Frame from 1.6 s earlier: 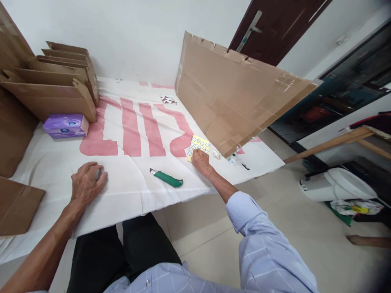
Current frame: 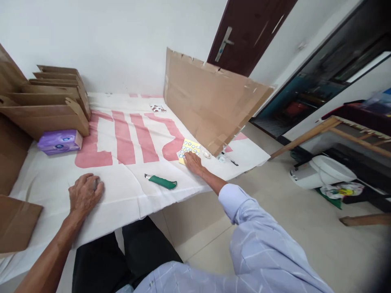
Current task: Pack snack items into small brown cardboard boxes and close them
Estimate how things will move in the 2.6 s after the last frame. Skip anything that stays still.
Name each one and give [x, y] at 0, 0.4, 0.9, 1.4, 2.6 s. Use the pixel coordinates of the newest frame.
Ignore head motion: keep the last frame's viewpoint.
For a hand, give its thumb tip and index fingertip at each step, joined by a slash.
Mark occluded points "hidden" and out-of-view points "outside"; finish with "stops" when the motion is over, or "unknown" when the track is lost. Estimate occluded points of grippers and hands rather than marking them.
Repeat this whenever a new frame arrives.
small brown cardboard box: [17, 224] [17, 224] [17, 224] [17, 224] [79, 201]
left hand: [100, 180]/[100, 179] [100, 183]/[100, 179] [95, 208]/[95, 200] outside [18, 247]/outside
right hand: [186, 158]/[184, 157] [190, 173]/[188, 172] [189, 180]/[182, 179] [145, 192]/[143, 183] [100, 193]/[102, 177]

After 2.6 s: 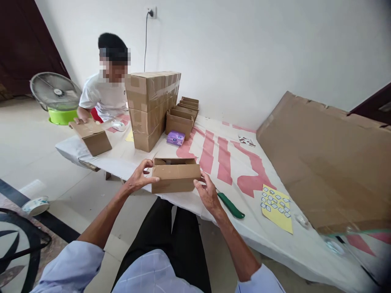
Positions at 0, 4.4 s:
right hand: [194, 178]/[195, 170] [303, 222]/[297, 224]

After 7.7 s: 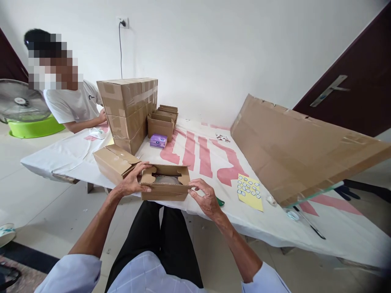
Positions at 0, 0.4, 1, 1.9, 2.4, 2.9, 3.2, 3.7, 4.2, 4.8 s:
small brown cardboard box: [166, 183] [164, 186] [162, 183] [160, 180] [164, 176] [168, 173] [165, 174] [160, 176] [164, 172] [172, 165]
pink wet wipes pack: [166, 180] [166, 180] [166, 180] [166, 180] [166, 180] [166, 180] [167, 181] [165, 181] [174, 169] [189, 151]
left hand: [152, 189]/[153, 168] [150, 181]/[152, 169] [156, 182]/[156, 171] [150, 177]/[145, 158] [152, 181]/[148, 160] [154, 186]/[154, 166] [145, 195]/[154, 167] [152, 194]/[151, 162] [153, 189]/[148, 160] [162, 175]/[161, 150]
right hand: [189, 189]/[188, 187] [191, 194]/[187, 191] [176, 188]/[179, 185] [178, 181]/[179, 179] [179, 183]/[180, 163] [179, 188]/[181, 182] [179, 186]/[177, 184] [178, 188]/[172, 182] unknown

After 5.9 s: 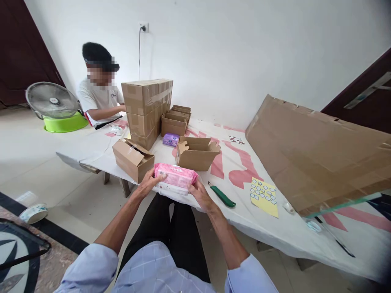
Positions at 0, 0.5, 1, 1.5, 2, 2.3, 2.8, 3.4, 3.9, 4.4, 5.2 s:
small brown cardboard box: [198, 155] [198, 155] [198, 155] [198, 155] [198, 155] [198, 155] [198, 155] [198, 155] [198, 155] [190, 152] [174, 146]
pink wet wipes pack: [175, 177] [158, 168] [165, 158] [166, 167] [170, 151] [174, 150] [171, 174] [166, 153] [166, 150] [174, 180] [173, 180]
left hand: [167, 175]/[166, 169] [151, 163]/[151, 161] [152, 153]/[155, 151] [156, 161]/[155, 158] unknown
right hand: [188, 182]/[182, 174] [168, 168]/[166, 164] unknown

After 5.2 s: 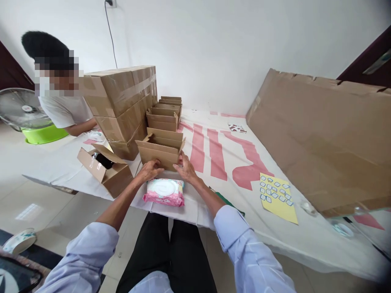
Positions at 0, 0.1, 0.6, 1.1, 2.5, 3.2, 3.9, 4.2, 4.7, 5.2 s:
small brown cardboard box: [161, 150] [153, 146] [155, 139] [160, 132] [162, 123] stops
pink wet wipes pack: [165, 192] [165, 192] [165, 192] [165, 192] [161, 148] [161, 144] [163, 139] stops
small brown cardboard box with tape strip: [106, 170] [106, 170] [106, 170] [106, 170] [106, 170] [106, 170] [106, 170] [106, 170] [110, 167] [154, 190]
left hand: [163, 170]/[161, 166] [160, 165]/[157, 165] [162, 151]/[158, 157] [165, 144]/[161, 149] [155, 153]/[155, 144] [162, 148]/[158, 150] unknown
right hand: [173, 165]/[177, 150] [167, 163]/[171, 148] [173, 170]/[172, 163] [175, 173]/[173, 170] [224, 204]/[222, 197] [224, 205]/[223, 197] [224, 204]/[224, 197] [223, 203]/[223, 197] [228, 199]/[229, 195] [182, 189]/[179, 180]

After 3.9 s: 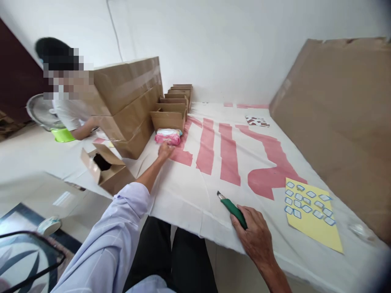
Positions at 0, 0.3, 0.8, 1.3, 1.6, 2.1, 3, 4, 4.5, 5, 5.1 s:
small brown cardboard box with tape strip: [108, 169] [108, 169] [111, 167] [150, 195] [158, 197] [160, 197] [164, 197] stops
right hand: [234, 214]/[234, 206] [232, 213]/[233, 206] [239, 208]/[242, 203] [179, 196]/[178, 184] [194, 192]/[189, 182] [179, 190]/[174, 185] [179, 188]/[177, 189] [183, 184]/[181, 191] [185, 187]/[183, 194] [192, 179]/[193, 183] [195, 180]/[197, 183]

